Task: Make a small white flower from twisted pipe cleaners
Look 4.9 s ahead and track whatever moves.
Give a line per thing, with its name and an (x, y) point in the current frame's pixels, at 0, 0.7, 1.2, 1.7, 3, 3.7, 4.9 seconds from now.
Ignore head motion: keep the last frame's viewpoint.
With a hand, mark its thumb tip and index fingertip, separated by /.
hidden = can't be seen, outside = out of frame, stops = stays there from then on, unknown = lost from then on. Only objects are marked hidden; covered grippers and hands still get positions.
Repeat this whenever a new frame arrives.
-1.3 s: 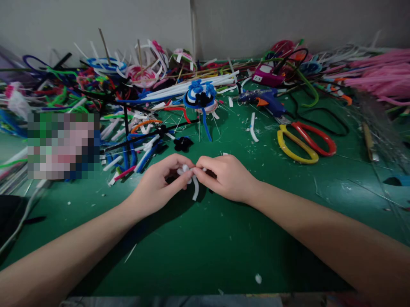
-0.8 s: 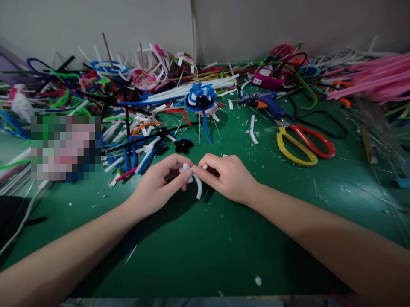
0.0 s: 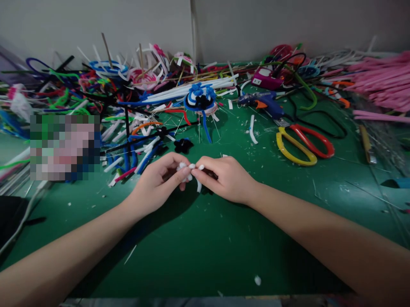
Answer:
right hand: (193, 172)/(203, 178) (198, 171)/(195, 170) (197, 175)/(201, 173) (193, 178)/(200, 174) (196, 182)/(197, 177) (196, 179)/(198, 176) (196, 172)/(198, 172)

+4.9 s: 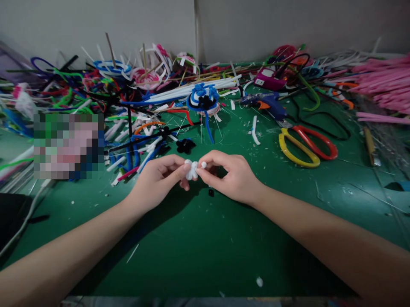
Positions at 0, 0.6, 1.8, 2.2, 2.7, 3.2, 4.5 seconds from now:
white pipe cleaner flower: (192, 170) (191, 173) (192, 173) (193, 180) (188, 187) (188, 187) (193, 167)
left hand: (192, 166)/(194, 173) (196, 171)/(196, 173) (190, 166)/(191, 174) (192, 172)/(192, 178) (192, 173)/(187, 187) (194, 173)/(191, 186) (194, 171)/(194, 173)
right hand: (199, 172)/(200, 172) (197, 177)/(197, 175) (198, 169)/(193, 174) (195, 176)/(199, 180) (193, 182)/(199, 186) (196, 185)/(203, 188) (200, 170)/(204, 174)

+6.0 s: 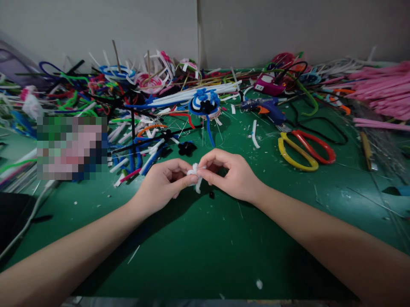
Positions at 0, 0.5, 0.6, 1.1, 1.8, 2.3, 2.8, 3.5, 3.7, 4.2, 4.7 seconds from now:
right hand: (198, 174)/(200, 170) (198, 174)/(200, 170) (198, 174)/(200, 170) (198, 174)/(200, 171) (197, 175)/(197, 173) (199, 173)/(197, 171) (199, 175)/(199, 178) (196, 186)/(201, 179) (197, 183)/(199, 179) (197, 181)/(217, 186) (196, 180)/(210, 186)

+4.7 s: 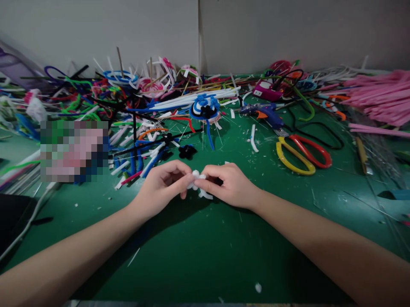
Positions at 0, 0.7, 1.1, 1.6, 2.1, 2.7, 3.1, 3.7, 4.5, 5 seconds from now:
white pipe cleaner flower: (199, 182) (200, 186) (199, 184) (197, 177) (195, 173) (192, 174) (194, 179) (194, 182) stops
left hand: (194, 176)/(193, 180) (192, 180)/(189, 189) (195, 177)/(192, 182) (195, 174)/(196, 182) (191, 171)/(186, 182) (194, 172)/(192, 174) (194, 173)/(192, 179) (196, 174)/(196, 175) stops
right hand: (196, 183)/(210, 189) (195, 187)/(215, 194) (195, 185)/(210, 190) (201, 173)/(207, 180) (200, 181)/(200, 184) (198, 182)/(198, 183) (200, 177)/(200, 180) (200, 180)/(200, 183) (194, 189)/(199, 193) (195, 181)/(195, 192)

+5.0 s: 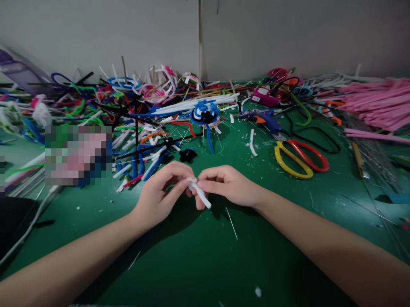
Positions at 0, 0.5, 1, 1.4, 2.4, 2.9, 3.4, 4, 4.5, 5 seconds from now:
white pipe cleaner flower: (195, 186) (196, 185) (195, 185) (190, 190) (193, 182) (191, 177) (192, 176) (189, 174) (190, 177) (190, 178)
left hand: (188, 179)/(195, 180) (193, 185)/(197, 182) (192, 182)/(196, 183) (194, 179)/(190, 186) (194, 177)/(193, 179) (194, 176)/(196, 177) (195, 180)/(196, 178) (192, 175)/(188, 177) (194, 176)/(188, 179) (198, 178)/(195, 177)
right hand: (196, 184)/(196, 195) (197, 189)/(201, 191) (198, 192)/(202, 189) (199, 188)/(201, 195) (198, 185)/(201, 192) (197, 182)/(199, 188) (198, 180)/(201, 189) (199, 176)/(199, 176) (198, 182)/(198, 182) (198, 182)/(198, 184)

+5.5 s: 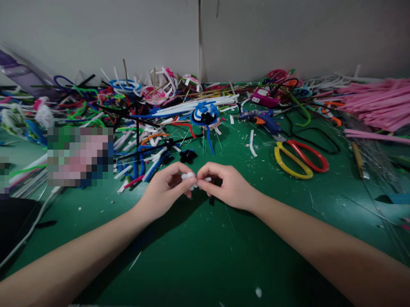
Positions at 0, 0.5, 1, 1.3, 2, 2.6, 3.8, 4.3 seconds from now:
right hand: (198, 184)/(199, 184) (195, 185)/(195, 183) (196, 186)/(198, 189) (198, 182)/(202, 185) (200, 177)/(205, 178) (201, 175)/(202, 174) (202, 184)/(196, 187) (202, 184)/(196, 185)

